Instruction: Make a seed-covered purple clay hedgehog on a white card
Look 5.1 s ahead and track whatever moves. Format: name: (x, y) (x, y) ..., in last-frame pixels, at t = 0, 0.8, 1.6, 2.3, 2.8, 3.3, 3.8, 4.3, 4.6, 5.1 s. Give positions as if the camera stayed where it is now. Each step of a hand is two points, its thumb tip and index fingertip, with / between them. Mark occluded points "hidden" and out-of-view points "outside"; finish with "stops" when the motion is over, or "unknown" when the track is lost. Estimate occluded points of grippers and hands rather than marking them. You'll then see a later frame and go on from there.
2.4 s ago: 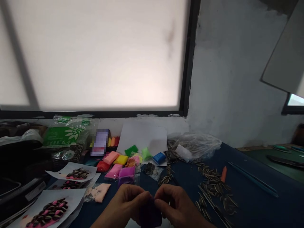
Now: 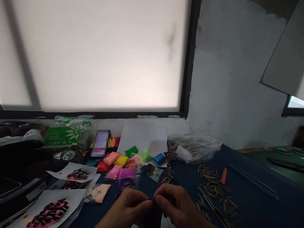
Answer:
left hand: (156, 197)/(155, 220) (154, 199)/(157, 200) (160, 202)/(159, 221) (157, 204)/(156, 210) (156, 199)/(156, 209) (159, 215)/(160, 215) (158, 211)/(157, 211) (159, 206)/(157, 206) (155, 196)/(155, 207) (154, 195)/(153, 202)
right hand: (153, 196)/(154, 207) (153, 198)/(157, 204) (156, 201)/(145, 201) (157, 199)/(151, 202) (156, 198)/(145, 196) (157, 203)/(151, 202) (156, 206)/(155, 208) (156, 201)/(153, 200) stops

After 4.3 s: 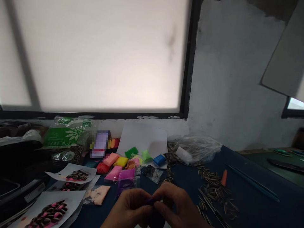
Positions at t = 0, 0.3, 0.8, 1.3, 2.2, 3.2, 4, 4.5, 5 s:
flattened purple clay piece: (155, 213) (156, 215) (155, 213) (154, 213) (152, 210) (152, 213) (156, 219) (152, 227) outside
left hand: (159, 209)/(157, 209) (155, 199)/(155, 209) (154, 198)/(153, 205) (154, 198)/(154, 205) (151, 187)/(153, 209) (150, 215)/(147, 201) outside/(145, 203) outside/(147, 209) outside/(151, 203)
right hand: (156, 204)/(153, 203) (158, 204)/(153, 201) (156, 204)/(154, 203) (155, 204)/(156, 205) (154, 198)/(156, 202) (152, 201)/(152, 200) (158, 210)/(156, 212) (155, 221)/(151, 225) (160, 225)/(149, 219)

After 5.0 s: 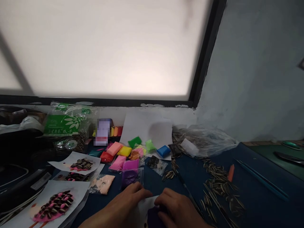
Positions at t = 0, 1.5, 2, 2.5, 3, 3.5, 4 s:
left hand: outside/(156, 198) outside/(160, 209) outside/(157, 212) outside/(158, 211) outside/(155, 208) outside/(153, 210) outside/(151, 213)

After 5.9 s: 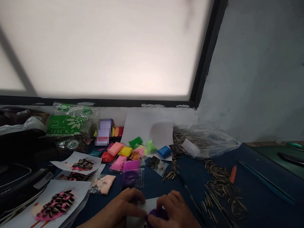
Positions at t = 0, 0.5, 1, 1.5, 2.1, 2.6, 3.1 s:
left hand: (140, 220)/(149, 221) (131, 219)/(149, 207) outside/(151, 208) outside/(152, 209) outside/(153, 209) outside/(153, 206) outside/(155, 203)
right hand: (149, 214)/(152, 217) (144, 220)/(145, 214) (144, 217)/(144, 216) (148, 214)/(150, 214) (157, 206)/(155, 207) (162, 207)/(158, 203) (165, 218)/(159, 211)

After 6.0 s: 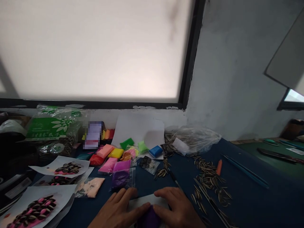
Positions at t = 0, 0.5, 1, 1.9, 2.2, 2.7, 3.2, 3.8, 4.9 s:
right hand: (157, 206)/(154, 207) (157, 204)/(154, 205) (154, 214)/(154, 211) outside/(145, 205) outside/(144, 214) outside/(137, 225) outside/(142, 225) (150, 208)/(141, 202) (147, 215)/(139, 211)

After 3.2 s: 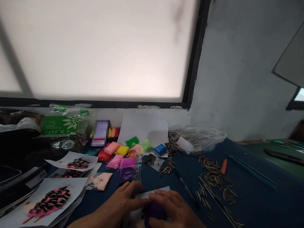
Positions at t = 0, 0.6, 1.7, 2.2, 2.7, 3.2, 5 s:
left hand: outside/(156, 199) outside/(145, 192) outside/(149, 190) outside/(149, 189) outside/(150, 190) outside/(150, 188) outside/(150, 187)
right hand: (151, 225)/(149, 218) (156, 202)/(147, 196) (153, 209)/(146, 205) (146, 217)/(141, 213) (149, 213)/(143, 210) (148, 222)/(146, 209) (152, 207)/(147, 194)

